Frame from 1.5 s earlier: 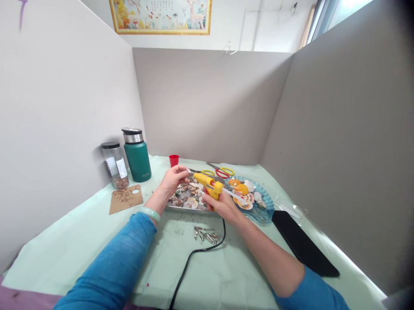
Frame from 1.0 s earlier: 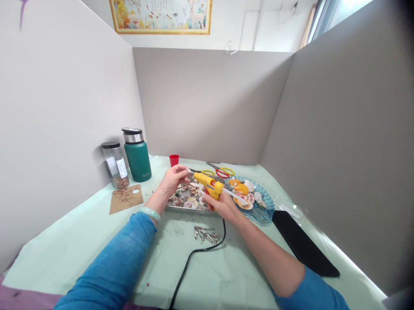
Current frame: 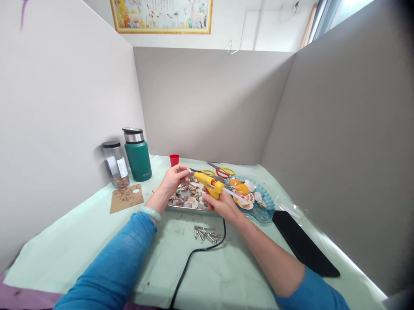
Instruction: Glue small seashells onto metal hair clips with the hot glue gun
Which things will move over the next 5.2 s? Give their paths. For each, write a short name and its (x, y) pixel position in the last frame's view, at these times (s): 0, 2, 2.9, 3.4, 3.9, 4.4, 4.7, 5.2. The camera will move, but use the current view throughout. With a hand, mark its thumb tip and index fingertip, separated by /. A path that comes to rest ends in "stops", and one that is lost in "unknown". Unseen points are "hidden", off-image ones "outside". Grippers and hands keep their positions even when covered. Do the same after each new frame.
yellow hot glue gun: (211, 184) (205, 179) (209, 196) stops
metal hair clip with shells: (189, 171) (182, 168) (183, 170) (185, 171) (194, 173) (196, 174) (198, 176) (202, 179)
small pale seashell: hidden hidden hidden (190, 179) (198, 173) (198, 176) (200, 178) (203, 181)
left hand: (192, 172)/(187, 170) (184, 169)/(179, 167) (184, 170)/(181, 168) (186, 171)/(182, 170) (196, 174)/(192, 173) (198, 175)/(195, 174) (200, 178)/(199, 177) (201, 181)/(201, 179)
right hand: (203, 195)/(204, 192) (200, 188)/(204, 184) (195, 190)/(193, 185) (197, 183)/(194, 183) (200, 174)/(199, 175) (201, 176)/(200, 177) (201, 179)/(203, 179) (204, 182)/(206, 182)

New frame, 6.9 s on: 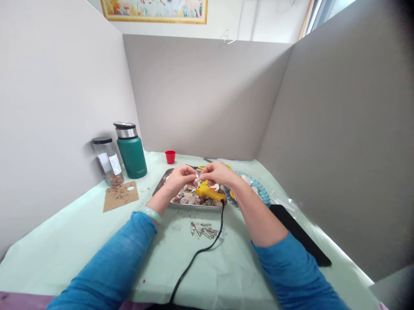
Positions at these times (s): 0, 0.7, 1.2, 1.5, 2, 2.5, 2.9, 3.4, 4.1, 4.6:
yellow hot glue gun: (208, 192) (208, 192) (207, 182) (221, 146) (214, 166) (211, 171) stops
metal hair clip with shells: (197, 175) (192, 171) (189, 168) stops
left hand: (199, 177)/(195, 175) (193, 170)/(190, 168) stops
right hand: (200, 180)/(202, 179) (204, 188)/(210, 186) (214, 189)/(215, 187) (222, 162)/(221, 160) (212, 178)/(210, 179) (209, 181)/(209, 182) stops

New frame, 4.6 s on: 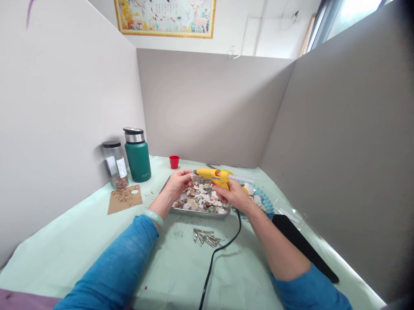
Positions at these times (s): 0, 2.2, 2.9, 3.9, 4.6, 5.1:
yellow hot glue gun: (217, 177) hidden (207, 201) (212, 199) stops

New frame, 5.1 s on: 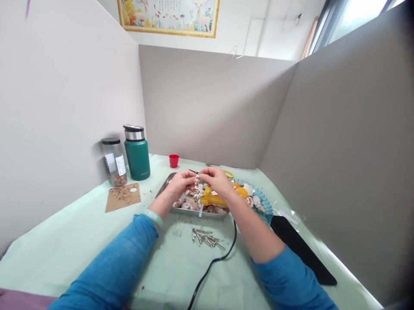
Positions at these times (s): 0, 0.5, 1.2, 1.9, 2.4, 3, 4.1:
left hand: (199, 179)/(197, 178) (199, 179)/(197, 179) (194, 173)/(192, 172) (195, 173)/(193, 173) (197, 175)/(195, 176) stops

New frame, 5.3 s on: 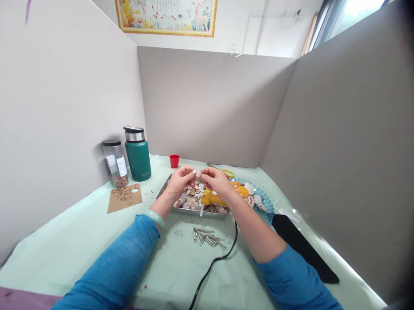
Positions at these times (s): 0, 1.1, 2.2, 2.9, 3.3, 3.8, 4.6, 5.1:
metal hair clip with shells: (197, 173) (201, 180) (236, 185) (239, 185) (240, 186) (242, 186) hidden hidden
left hand: (196, 174)/(194, 172) (200, 180)/(203, 177) (200, 177)/(200, 177) (200, 178)/(200, 178) (200, 177)/(200, 178) (200, 177)/(200, 178) (189, 175)/(187, 178) (188, 196)/(193, 198)
right hand: (199, 174)/(200, 176) (205, 182)/(205, 182) (240, 189)/(240, 189) (241, 189)/(239, 186) (242, 189)/(239, 187) (244, 185)/(243, 184) (217, 207)/(222, 200) (217, 207)/(218, 196)

